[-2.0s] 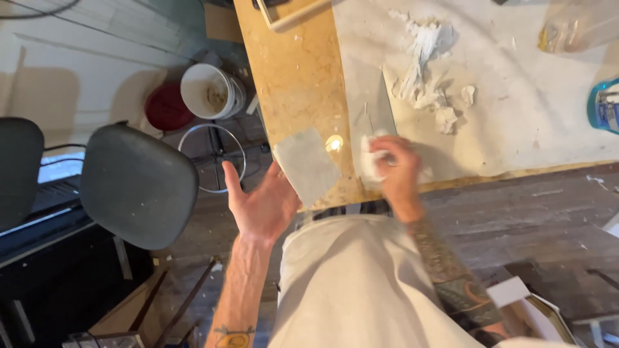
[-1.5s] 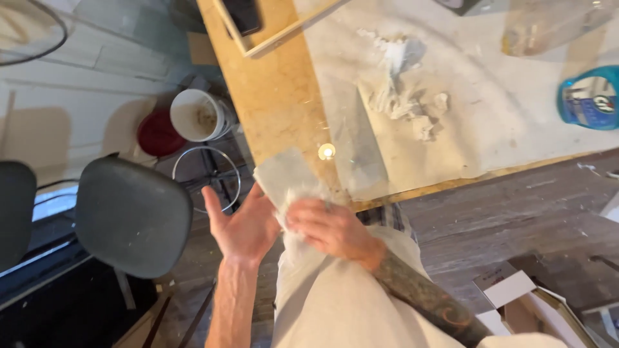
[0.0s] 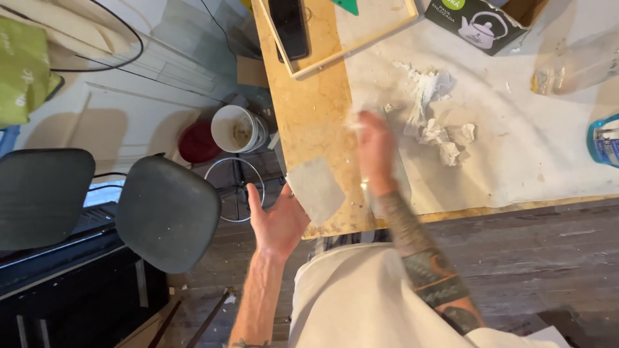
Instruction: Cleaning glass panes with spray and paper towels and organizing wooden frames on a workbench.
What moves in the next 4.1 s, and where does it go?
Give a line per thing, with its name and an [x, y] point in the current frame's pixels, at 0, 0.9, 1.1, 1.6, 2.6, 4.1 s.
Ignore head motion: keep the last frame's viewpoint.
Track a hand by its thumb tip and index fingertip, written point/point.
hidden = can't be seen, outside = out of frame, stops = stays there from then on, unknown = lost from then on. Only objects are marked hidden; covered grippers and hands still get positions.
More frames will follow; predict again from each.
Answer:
clear glass pane: [343, 179] [354, 184] [354, 187] [341, 193] [367, 179] [324, 177]
folded white paper towel: [316, 189] [304, 193] [309, 191] [326, 171] [378, 158] [330, 170]
large crumpled paper towel wad: [360, 118] [529, 134] [539, 139] [541, 145] [546, 141] [546, 141]
left hand: [244, 184]/[301, 168] [284, 197]/[289, 171] [302, 189]/[294, 174] [313, 185]/[318, 173] [358, 187]/[376, 182] [329, 176]/[311, 150]
right hand: [364, 129]/[357, 116] [529, 165]/[558, 135] [551, 178]/[568, 160] [558, 183]/[559, 172] [505, 161]/[538, 178] [582, 75]/outside

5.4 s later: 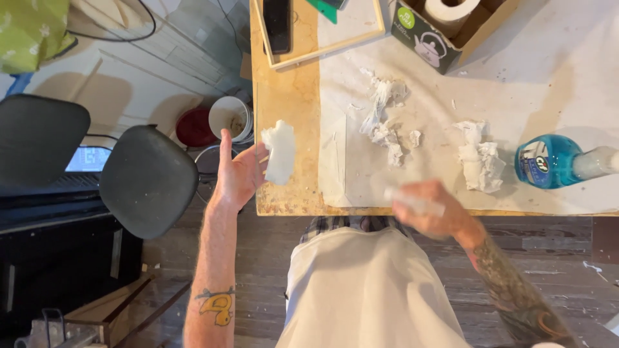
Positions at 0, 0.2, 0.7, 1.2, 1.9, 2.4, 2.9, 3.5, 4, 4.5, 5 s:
clear glass pane: [300, 169] [299, 168] [301, 155] [294, 153] [294, 158] [281, 147] [281, 152] [280, 151] [286, 158] [285, 154] [283, 152]
folded white paper towel: [279, 152] [279, 150] [276, 145] [268, 145] [264, 157] [230, 135] [254, 151] [252, 149] [252, 152] [249, 150] [247, 147]
small crumpled paper towel wad: [389, 144] [389, 144] [389, 144] [389, 144] [347, 123] [223, 102] [323, 131] [315, 141] [343, 160] [339, 172] [301, 177]
clear spray bottle: [422, 208] [447, 216] [519, 123] [520, 78] [483, 98] stops
left hand: [221, 130]/[282, 141] [217, 130]/[276, 136] [220, 125]/[274, 129] [217, 129]/[256, 142] [214, 145]/[251, 150] [205, 128]/[251, 134] [201, 132]/[249, 139] [198, 128]/[246, 138] [196, 132]/[247, 143] [194, 127]/[244, 139] [190, 122]/[240, 135]
right hand: [392, 212]/[397, 214] [418, 198]/[419, 204] [524, 89]/[512, 96] [504, 82]/[549, 51] [339, 130]/[342, 121] [226, 110]/[224, 101] [321, 129]/[322, 122] [316, 139]/[318, 134] [339, 159]/[341, 152] [334, 171]/[334, 164] [301, 182]/[303, 178]

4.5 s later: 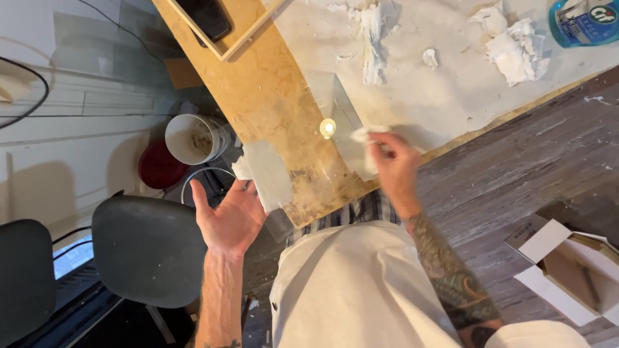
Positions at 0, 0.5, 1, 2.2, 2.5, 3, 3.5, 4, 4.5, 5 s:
folded white paper towel: [266, 175] [266, 174] [263, 172] [255, 168] [270, 177] [267, 176] stops
large crumpled paper towel wad: [512, 46] [512, 46] [512, 46] [512, 46] [512, 46] [512, 46] [517, 52] [351, 98] [342, 81] [342, 84]
small crumpled paper towel wad: [368, 141] [333, 170] [258, 264] [275, 177] [325, 105] [400, 102] [398, 95] stops
right hand: [369, 144]/[365, 137] [346, 178]/[345, 172] [276, 271]/[265, 261] [287, 180]/[279, 166] [327, 98]/[323, 89] [401, 111]/[401, 98] [527, 54]/[534, 38] [356, 95]/[349, 88] [335, 91]/[331, 85] [338, 86]/[341, 72]

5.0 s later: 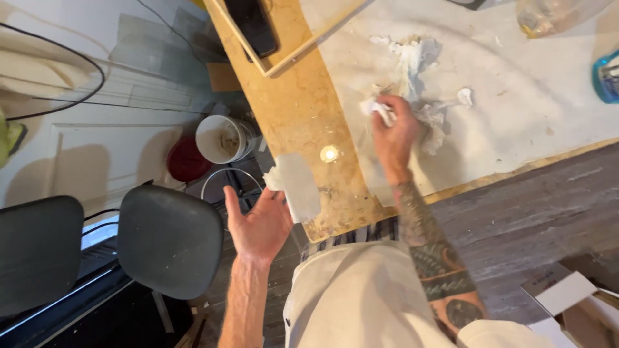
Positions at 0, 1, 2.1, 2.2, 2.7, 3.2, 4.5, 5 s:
folded white paper towel: [295, 187] [292, 187] [296, 184] [278, 181] [278, 178] [292, 184] [292, 180] [291, 180]
large crumpled paper towel wad: [378, 109] [380, 111] [362, 112] [271, 133] [281, 139] [304, 139] [387, 136] [392, 143]
left hand: [224, 191]/[284, 170] [225, 196]/[276, 177] [221, 188]/[284, 167] [221, 185]/[282, 165] [224, 186]/[280, 167] [226, 187]/[283, 165] [219, 189]/[271, 180] [216, 188]/[272, 176]
right hand: [375, 112]/[379, 100] [376, 119]/[380, 108] [358, 116]/[361, 104] [280, 133]/[276, 124] [286, 152]/[289, 139] [307, 148]/[311, 135] [377, 143]/[378, 131] [382, 150]/[386, 137]

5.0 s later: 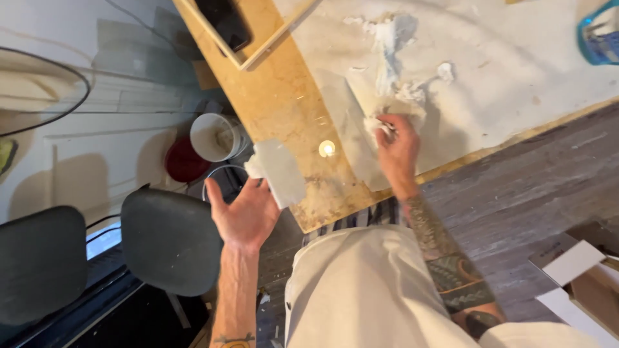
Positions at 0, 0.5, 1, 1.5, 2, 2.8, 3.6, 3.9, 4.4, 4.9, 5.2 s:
large crumpled paper towel wad: [377, 127] [376, 135] [377, 145] [378, 153] [382, 156] [296, 246] [367, 164] [312, 204] [352, 181] [307, 218] [297, 228]
left hand: [203, 187]/[257, 171] [202, 184]/[261, 167] [202, 186]/[265, 166] [204, 190]/[266, 169] [203, 192]/[265, 170] [197, 192]/[262, 168] [199, 191]/[267, 163] stops
right hand: [369, 134]/[372, 121] [371, 139]/[372, 128] [371, 153]/[372, 141] [371, 163]/[372, 152] [379, 167]/[379, 158] [315, 248]/[306, 227] [361, 171]/[366, 165] [330, 203]/[326, 194] [375, 177]/[368, 167] [320, 219]/[313, 213] [309, 233]/[304, 224]

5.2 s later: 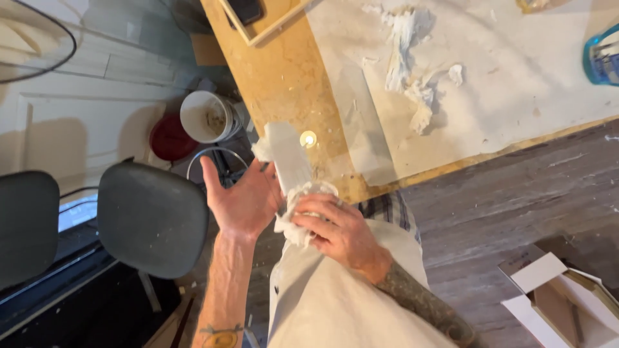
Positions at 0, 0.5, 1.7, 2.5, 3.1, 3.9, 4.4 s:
large crumpled paper towel wad: [300, 215] [376, 167] [304, 201] [297, 220] [297, 189] [325, 207] [313, 190]
right hand: [311, 221]/[307, 211] [358, 185]/[362, 177] [322, 202]/[315, 190] [307, 221]/[300, 212] [313, 196]/[308, 187] [325, 217]/[316, 211] [329, 198]/[323, 186]

